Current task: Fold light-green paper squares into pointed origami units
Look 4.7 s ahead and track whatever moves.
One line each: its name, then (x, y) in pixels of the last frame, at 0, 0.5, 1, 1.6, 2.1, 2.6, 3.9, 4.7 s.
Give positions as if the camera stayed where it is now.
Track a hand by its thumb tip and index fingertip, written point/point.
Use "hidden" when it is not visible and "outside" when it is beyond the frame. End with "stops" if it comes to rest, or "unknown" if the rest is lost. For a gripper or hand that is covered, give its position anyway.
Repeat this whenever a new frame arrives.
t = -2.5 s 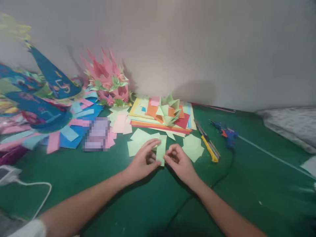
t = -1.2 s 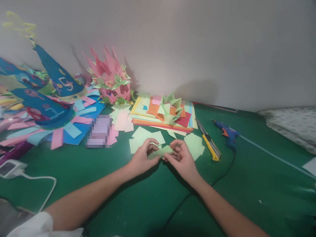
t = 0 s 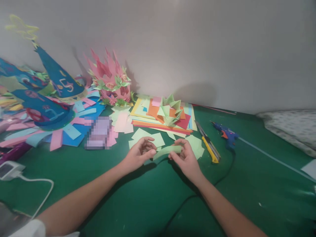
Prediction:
light-green folded paper piece: (167, 151) (163, 153) (161, 151) (163, 150) (163, 154) stops
left hand: (156, 150)/(154, 142) (157, 158)/(156, 146) (155, 155)/(157, 146) (166, 163)/(163, 151) (156, 156)/(161, 151) (157, 160)/(157, 160) (155, 161)/(156, 162) (156, 164)/(157, 163)
right hand: (171, 151)/(176, 143) (167, 159)/(170, 146) (171, 155)/(166, 148) (169, 157)/(163, 155) (166, 162)/(162, 162) (164, 167)/(162, 168) (164, 162)/(167, 168) (164, 162)/(168, 167)

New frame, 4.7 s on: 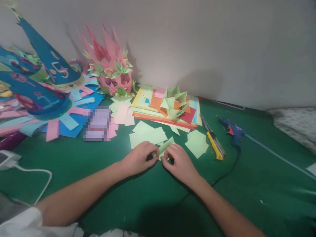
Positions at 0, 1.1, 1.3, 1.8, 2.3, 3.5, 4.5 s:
light-green folded paper piece: (163, 147) (164, 149) (163, 149) (164, 148) (164, 149) (168, 160) (170, 167)
left hand: (156, 157)/(158, 157) (155, 158)/(157, 154) (154, 158)/(158, 151) (153, 156)/(157, 154) (154, 163)/(157, 164) (156, 155)/(161, 156) (158, 158)/(161, 159)
right hand: (165, 156)/(169, 161) (161, 157)/(162, 157) (162, 159)/(159, 159) (163, 160)/(158, 159) (165, 161)/(159, 160) (170, 153)/(163, 142) (167, 152)/(163, 152)

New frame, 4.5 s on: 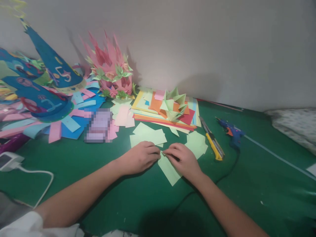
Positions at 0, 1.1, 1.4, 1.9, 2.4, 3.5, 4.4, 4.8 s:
right hand: (167, 153)/(163, 153) (168, 157)/(163, 156) (169, 159)/(164, 158) (168, 158)/(162, 155) (171, 157)/(167, 156) (174, 152)/(168, 149) (168, 153)/(167, 154) (167, 155)/(165, 157)

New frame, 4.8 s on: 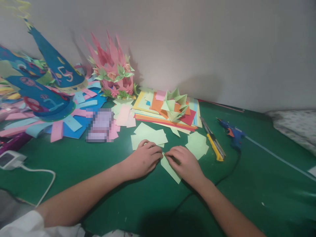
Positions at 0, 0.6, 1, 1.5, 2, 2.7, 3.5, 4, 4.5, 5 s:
right hand: (168, 156)/(166, 157) (167, 158)/(164, 157) (167, 158)/(165, 159) (167, 157)/(165, 160) (169, 158)/(166, 158) (172, 159)/(173, 163) (178, 162)/(177, 166) (177, 160)/(174, 162) (173, 158)/(165, 154) (171, 156)/(164, 154)

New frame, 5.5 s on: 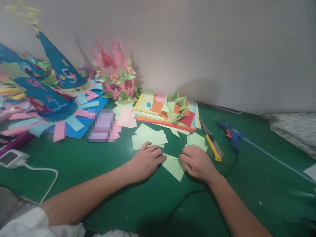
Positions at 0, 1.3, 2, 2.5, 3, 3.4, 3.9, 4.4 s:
light-green folded paper piece: (174, 167) (168, 153) stops
left hand: (158, 161)/(166, 160) (163, 158)/(162, 160) (162, 155)/(163, 158) (163, 157)/(163, 157) (163, 157)/(163, 158) (162, 158)/(162, 159) (159, 158)/(162, 159) (162, 159)/(162, 159)
right hand: (183, 157)/(183, 163) (171, 163)/(166, 162) (168, 157)/(170, 161) (168, 156)/(169, 159) stops

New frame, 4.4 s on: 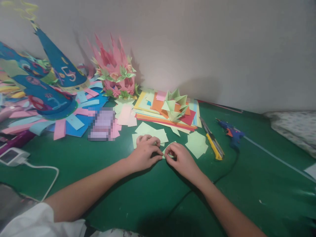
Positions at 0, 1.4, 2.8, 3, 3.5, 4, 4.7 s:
light-green folded paper piece: (166, 150) (169, 152) (169, 157) (170, 160) stops
left hand: (162, 157)/(162, 157) (161, 157)/(163, 160) (170, 184)/(175, 171) (169, 184)/(175, 170) stops
right hand: (168, 154)/(168, 157) (176, 155)/(171, 156) (172, 148)/(170, 149) (171, 149)/(168, 150) (171, 151)/(168, 152) (171, 152)/(167, 152) (172, 155)/(166, 152)

